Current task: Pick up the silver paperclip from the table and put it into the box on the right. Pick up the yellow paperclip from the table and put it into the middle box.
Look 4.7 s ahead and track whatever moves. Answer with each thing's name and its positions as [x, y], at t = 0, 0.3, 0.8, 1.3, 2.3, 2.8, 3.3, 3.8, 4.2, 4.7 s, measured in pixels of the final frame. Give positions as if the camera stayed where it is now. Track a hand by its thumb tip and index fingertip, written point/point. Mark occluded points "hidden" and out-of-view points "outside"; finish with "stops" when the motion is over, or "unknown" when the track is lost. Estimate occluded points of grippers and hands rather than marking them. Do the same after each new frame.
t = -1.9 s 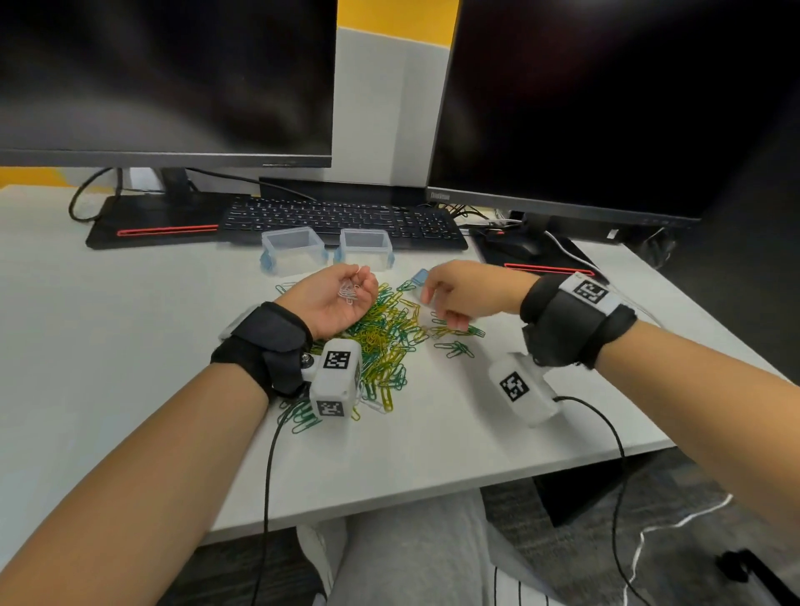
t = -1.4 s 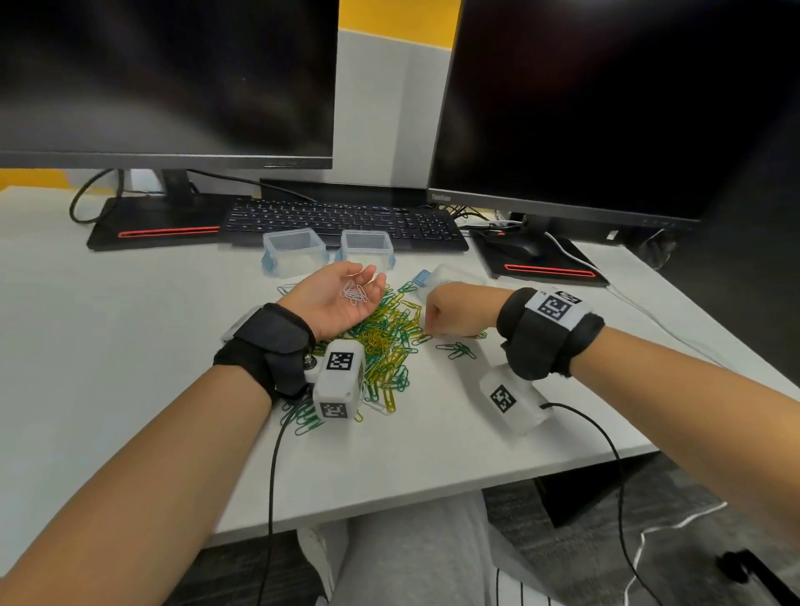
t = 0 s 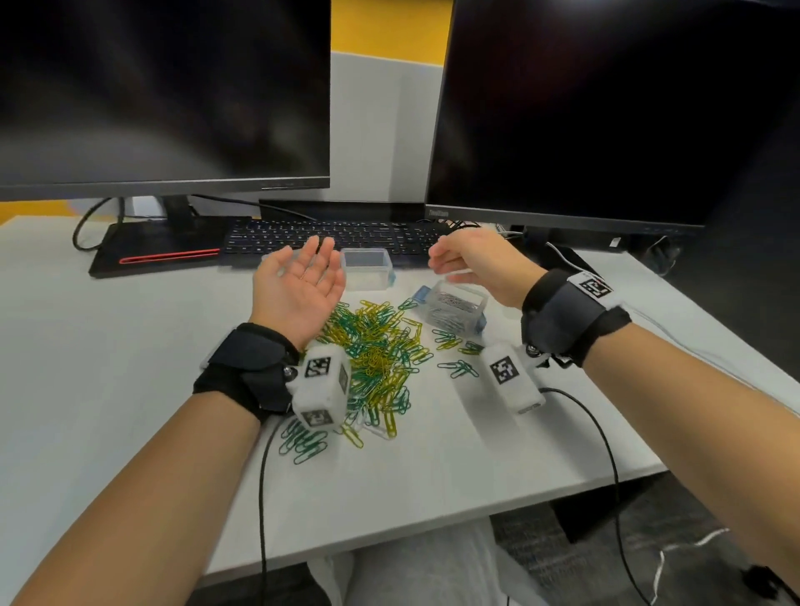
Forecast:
pile of green and yellow paperclips: [372, 354] [352, 358] [349, 349] [364, 346] stops
silver paperclip: hidden hidden hidden [428, 378] [428, 378] [423, 366] [417, 353] [411, 340] [468, 288] hidden
left hand: [299, 248]/[321, 240] [268, 255]/[284, 244] [317, 269]/[339, 269] [351, 290]/[377, 295] [372, 301]/[383, 304] [368, 294]/[382, 295] [297, 250]/[314, 240] [296, 255]/[313, 245] [291, 254]/[307, 243] [281, 252]/[300, 241]
right hand: [441, 242]/[429, 258] [376, 427]/[365, 352] [374, 318]/[367, 322] [408, 297]/[384, 296] [417, 320]/[406, 317] [421, 383]/[444, 384] [368, 355]/[377, 357] [384, 329]/[401, 326] [464, 245]/[446, 262] [487, 226]/[455, 234]

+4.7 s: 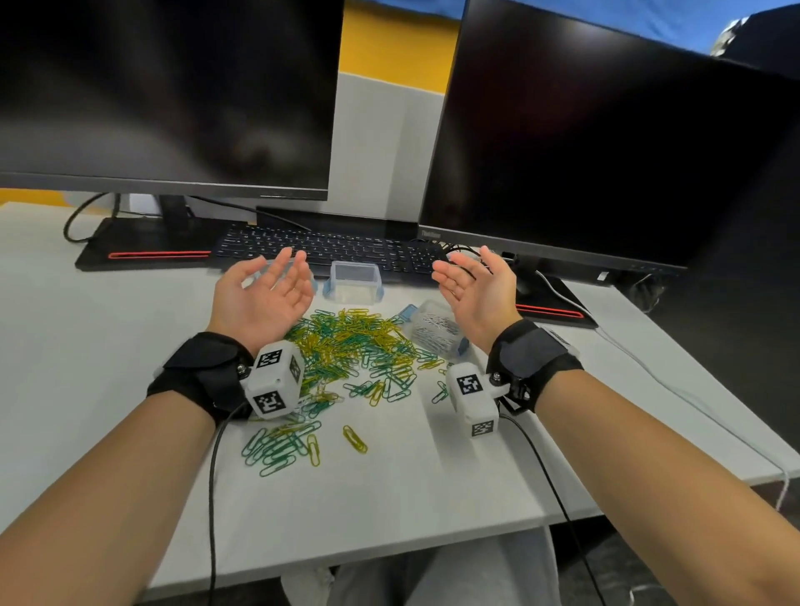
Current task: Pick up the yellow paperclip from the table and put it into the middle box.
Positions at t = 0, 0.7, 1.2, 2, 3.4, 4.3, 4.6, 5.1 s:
pile of green and yellow paperclips: [351, 349] [310, 347] [300, 338] [315, 330] [357, 338] stops
left hand: [270, 260]/[291, 251] [124, 255]/[157, 245] [163, 255]/[191, 248] [221, 280]/[237, 272] [320, 287]/[338, 280] [337, 284]/[342, 289] [327, 286]/[334, 292] [326, 288]/[329, 289]
right hand: [476, 251]/[445, 256] [244, 509]/[181, 471] [253, 453]/[207, 402] [350, 398]/[307, 382] [345, 295]/[325, 291] [350, 287]/[338, 269] [361, 286]/[342, 279] [353, 292]/[346, 291]

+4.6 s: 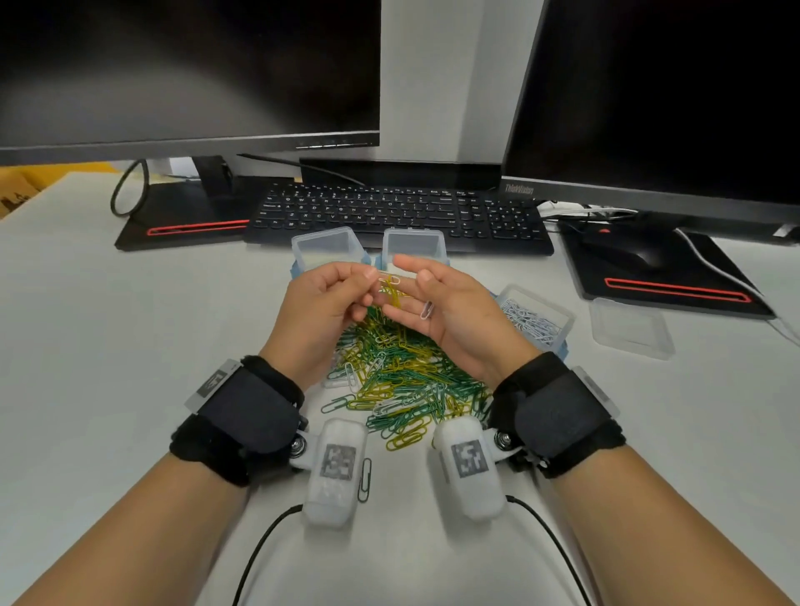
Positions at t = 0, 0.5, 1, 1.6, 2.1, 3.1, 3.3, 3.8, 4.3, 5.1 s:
yellow paperclip: [391, 289] [390, 279] [406, 272] [398, 276] [403, 280] [419, 279] hidden hidden hidden hidden
small bunch of silver and yellow paperclips: hidden hidden hidden hidden [357, 281] [345, 285] [375, 274] [342, 290] [331, 290] [306, 304]
bunch of silver paperclips: [428, 309] hidden hidden hidden hidden hidden hidden [437, 306] [432, 316] [423, 333]
left hand: [371, 274]/[381, 282] [370, 277]/[373, 279] [379, 280]/[383, 275] [388, 280]/[391, 271] [383, 277]/[387, 271] [376, 278]/[382, 278] [367, 274]/[377, 266] [344, 257]/[365, 248] [346, 259]/[358, 248] [318, 263]/[332, 260]
right hand: [417, 272]/[393, 261] [405, 281]/[396, 279] [420, 264]/[411, 264] [403, 298]/[412, 284] [415, 290]/[420, 276] [428, 272]/[425, 276] [434, 249]/[415, 260] [416, 287]/[393, 265] [422, 297]/[382, 266] [384, 290]/[381, 296]

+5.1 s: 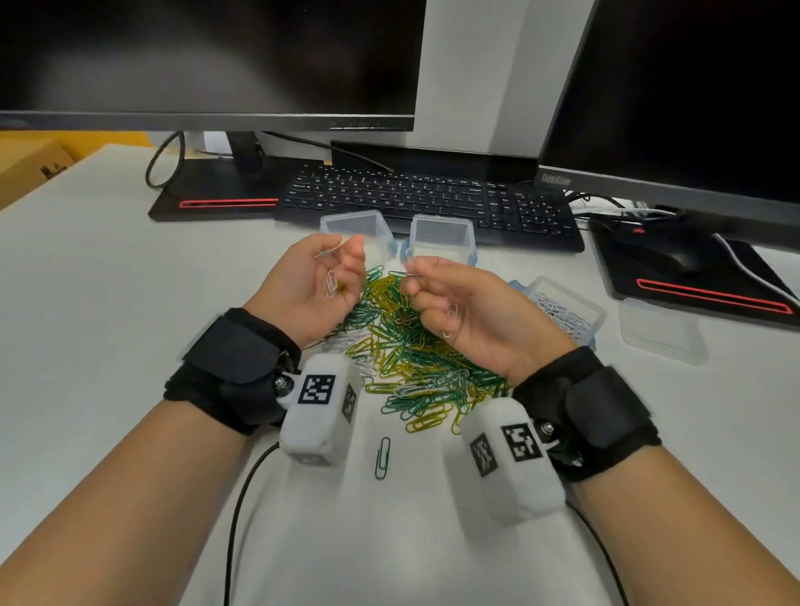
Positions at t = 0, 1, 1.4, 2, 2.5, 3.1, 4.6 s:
small bunch of silver and yellow paperclips: [332, 282] [323, 282] [318, 282] [327, 277] [335, 272] [371, 280] hidden
bunch of silver paperclips: [450, 317] [393, 301] [372, 296] [397, 266] [403, 271] [378, 298] [594, 249]
left hand: [348, 242]/[361, 239] [323, 247]/[307, 255] [340, 245]/[344, 249] [385, 267]/[388, 270] [353, 227]/[358, 232] [303, 186]/[370, 183] [348, 232]/[370, 225]
right hand: [414, 271]/[411, 277] [323, 351]/[340, 346] [367, 280]/[369, 288] [393, 246]/[387, 264] [398, 251]/[392, 260] [379, 251]/[347, 254] [601, 183]/[568, 192]

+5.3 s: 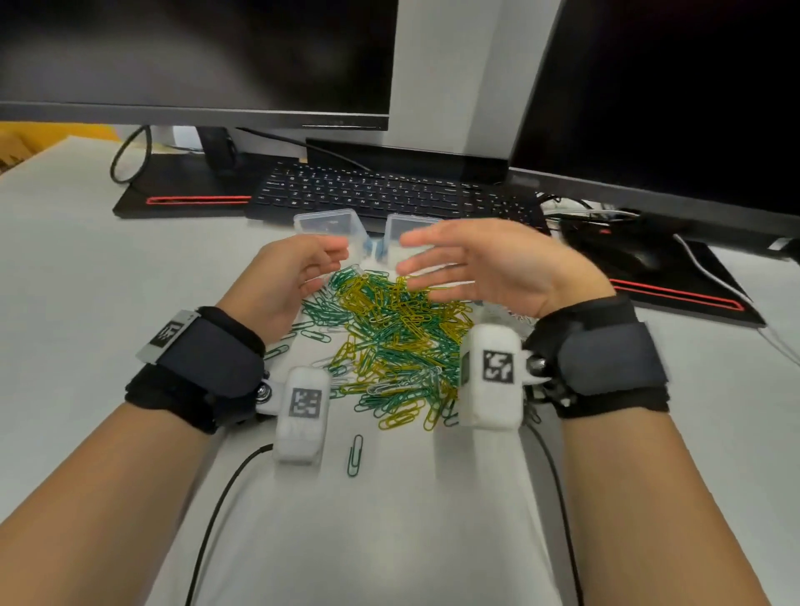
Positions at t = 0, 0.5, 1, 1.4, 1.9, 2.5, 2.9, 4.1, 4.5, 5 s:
yellow paperclip: hidden [349, 304] [335, 266] hidden hidden hidden hidden hidden hidden hidden
left hand: [329, 260]/[352, 244] [347, 316]/[358, 295] [320, 263]/[342, 258] [310, 275]/[331, 266] [312, 280]/[307, 270] [328, 294]/[326, 296] [341, 299]/[339, 293] [318, 269]/[323, 262] [320, 277]/[315, 285] [328, 305]/[327, 297]
right hand: [418, 238]/[402, 247] [369, 323]/[368, 310] [402, 281]/[382, 274] [360, 264]/[337, 258] [364, 286]/[368, 288] [364, 263]/[351, 259] [336, 324]/[346, 327] [345, 287]/[371, 291] [382, 283]/[407, 287] [348, 301]/[374, 298]

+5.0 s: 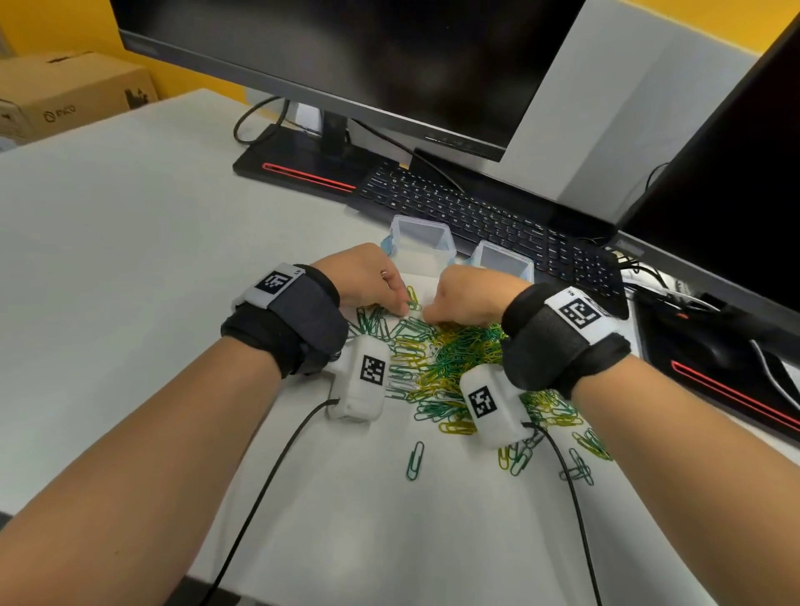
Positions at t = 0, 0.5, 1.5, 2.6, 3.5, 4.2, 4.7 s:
bunch of silver paperclips: hidden [464, 305] hidden [466, 318] [460, 296] [647, 317] hidden
few silver paperclips: [386, 276] [391, 285] hidden [395, 264] [442, 239] hidden hidden
left hand: [409, 309]/[408, 301] [407, 316]/[413, 306] [418, 272]/[416, 275] [408, 243]/[404, 253] [445, 245]/[468, 228] [383, 189]/[415, 193] [412, 197]/[427, 205]
right hand: [426, 311]/[455, 316] [435, 297]/[436, 295] [411, 324]/[421, 323] [427, 293]/[436, 320] [457, 281]/[439, 282] [679, 279]/[649, 280] [620, 283]/[593, 272]

